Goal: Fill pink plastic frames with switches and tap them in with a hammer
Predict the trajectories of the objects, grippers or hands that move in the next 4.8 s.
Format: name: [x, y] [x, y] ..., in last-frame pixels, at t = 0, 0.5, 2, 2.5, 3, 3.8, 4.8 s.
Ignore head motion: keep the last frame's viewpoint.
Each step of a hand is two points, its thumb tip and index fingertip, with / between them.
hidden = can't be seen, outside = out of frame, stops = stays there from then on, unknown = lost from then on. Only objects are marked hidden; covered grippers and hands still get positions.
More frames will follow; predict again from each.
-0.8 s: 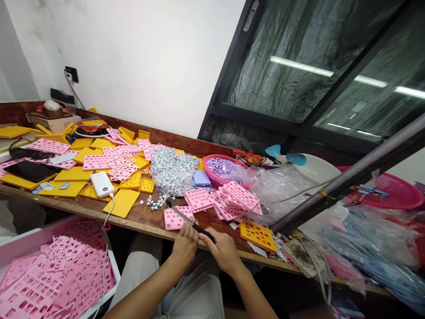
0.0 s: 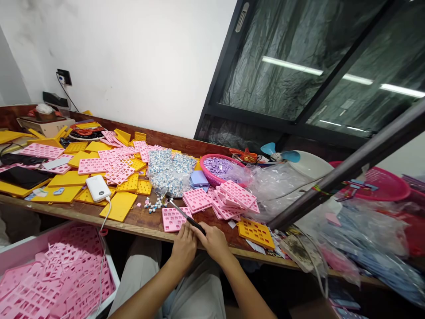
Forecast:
small black-handled hammer: [187, 218] [199, 215] [232, 237] [238, 242] stops
assembled pink plastic frame: [177, 219] [177, 218] [184, 215] [188, 215] [202, 215] [200, 198] [200, 198]
left hand: [195, 240]/[196, 227] [194, 239]/[196, 224] [176, 222]/[182, 207] [173, 213]/[178, 201] [173, 211]/[173, 206] [182, 273]/[185, 275] unknown
right hand: [195, 227]/[197, 230] [203, 225]/[203, 229] [228, 238]/[230, 229] [207, 223]/[201, 215] [216, 220]/[214, 219] [238, 230]/[240, 227] [218, 235]/[219, 236]

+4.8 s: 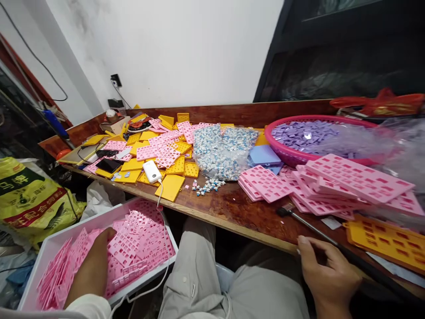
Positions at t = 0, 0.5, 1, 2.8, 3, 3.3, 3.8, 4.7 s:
pink plastic base tray: hidden [104, 221] [114, 256] hidden hidden [253, 207] [216, 204] [244, 232]
pink perforated frame plate: hidden hidden hidden hidden hidden [243, 224] [301, 216] [300, 224]
right hand: [299, 236]/[301, 237] [302, 234]/[300, 235] [300, 238]/[297, 237] [301, 240]/[296, 242] [284, 228]/[276, 225] [293, 217]/[272, 209] [331, 230]/[328, 219] [338, 235]/[341, 221]

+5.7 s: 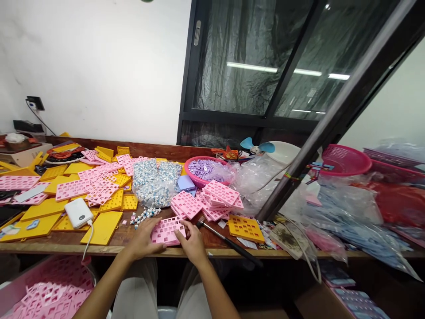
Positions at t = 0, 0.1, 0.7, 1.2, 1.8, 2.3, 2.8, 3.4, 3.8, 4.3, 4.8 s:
small black-handled hammer: [228, 241] [228, 241] [228, 241] [228, 241] [228, 241] [228, 241] [228, 241] [206, 236] [223, 249] [210, 257] [192, 241]
pink plastic base tray: [167, 237] [166, 237] [167, 234] [161, 234] [160, 235] [159, 233] [155, 234] [163, 233] stops
pink perforated frame plate: [169, 229] [168, 233] [167, 232] [161, 231] [160, 232] [158, 231] [155, 232] [163, 231] stops
left hand: [164, 246]/[164, 219] [163, 246]/[163, 219] [165, 246]/[164, 218] [155, 245]/[155, 217] [154, 246]/[154, 218] [152, 246]/[154, 219] [154, 244]/[155, 221] [158, 242]/[160, 223] stops
right hand: [177, 230]/[180, 222] [176, 235]/[179, 228] [174, 248]/[169, 217] [167, 250]/[164, 220] [165, 250]/[162, 221] [163, 249]/[159, 222] [158, 249]/[157, 222] [214, 236]/[217, 230] [245, 262]/[240, 256] [225, 259]/[229, 269] [208, 245]/[213, 247]

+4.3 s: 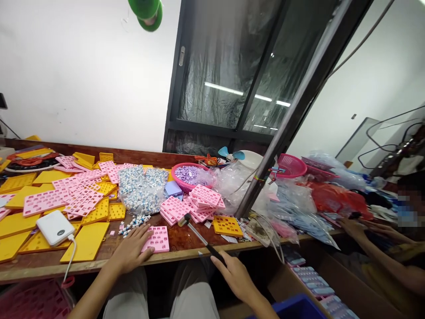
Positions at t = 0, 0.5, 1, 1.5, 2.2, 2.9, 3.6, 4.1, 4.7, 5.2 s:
small black-handled hammer: [209, 246] [193, 235] [196, 242] [197, 255] [187, 253] [192, 257] [198, 256] [197, 261] [188, 258] [216, 247]
pink plastic base tray: [156, 241] [157, 239] [157, 238] [157, 233] [156, 235] [157, 236] [160, 237] [165, 235] [163, 237] [163, 240]
pink perforated frame plate: [156, 238] [157, 236] [157, 236] [157, 230] [156, 232] [157, 234] [160, 235] [164, 233] [163, 235] [163, 238]
left hand: [152, 248]/[155, 230] [152, 247]/[154, 228] [153, 245]/[153, 228] [155, 240]/[154, 225] [149, 235]/[155, 226] [161, 227]/[164, 222] [162, 226]/[165, 219] [163, 224]/[160, 219] [163, 225]/[158, 221] [165, 232]/[164, 227]
right hand: [215, 252]/[218, 261] [199, 242]/[203, 244] [203, 251]/[205, 252] [208, 263]/[210, 266] [194, 262]/[197, 262] [202, 266]/[206, 269] [204, 268]/[206, 268] [207, 272]/[210, 274] [199, 267]/[201, 269] [224, 260]/[224, 261]

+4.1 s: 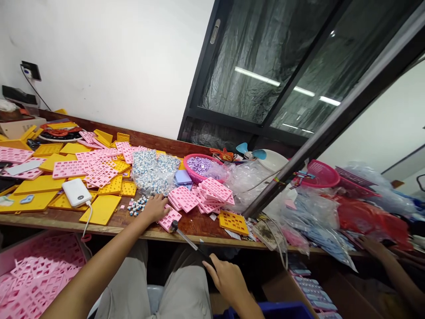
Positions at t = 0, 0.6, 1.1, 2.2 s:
small black-handled hammer: [197, 248] [189, 244] [218, 240] [233, 238]
pink plastic base tray: [169, 219] [168, 220] [168, 223] [178, 197]
pink perforated frame plate: [169, 217] [168, 219] [168, 221] [178, 196]
left hand: [170, 208]/[167, 203] [169, 209]/[165, 205] [171, 216]/[169, 211] [180, 191]/[177, 188]
right hand: [206, 259]/[208, 262] [199, 253]/[200, 256] [225, 253]/[224, 254] [193, 217]/[192, 220]

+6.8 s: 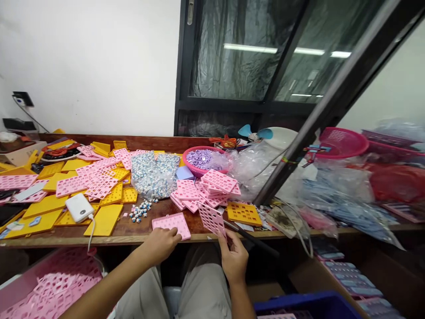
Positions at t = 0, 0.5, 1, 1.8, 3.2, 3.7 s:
small black-handled hammer: [247, 235] [247, 235] [247, 235] [247, 235] [247, 235] [236, 235]
pink plastic base tray: [171, 227] [174, 236] [173, 234] [170, 233] [170, 234] [164, 224]
pink perforated frame plate: [212, 220] [178, 225] [173, 230] [170, 230] [170, 231] [164, 221]
left hand: [174, 242]/[177, 243] [163, 246]/[158, 213] [162, 249]/[162, 216] [160, 248]/[159, 215] [163, 242]/[163, 219] [157, 226]/[157, 214]
right hand: [220, 235]/[219, 232] [194, 229]/[186, 227] [181, 248]/[178, 216] [180, 249]/[175, 217] [189, 242]/[190, 219] [250, 254]/[245, 247]

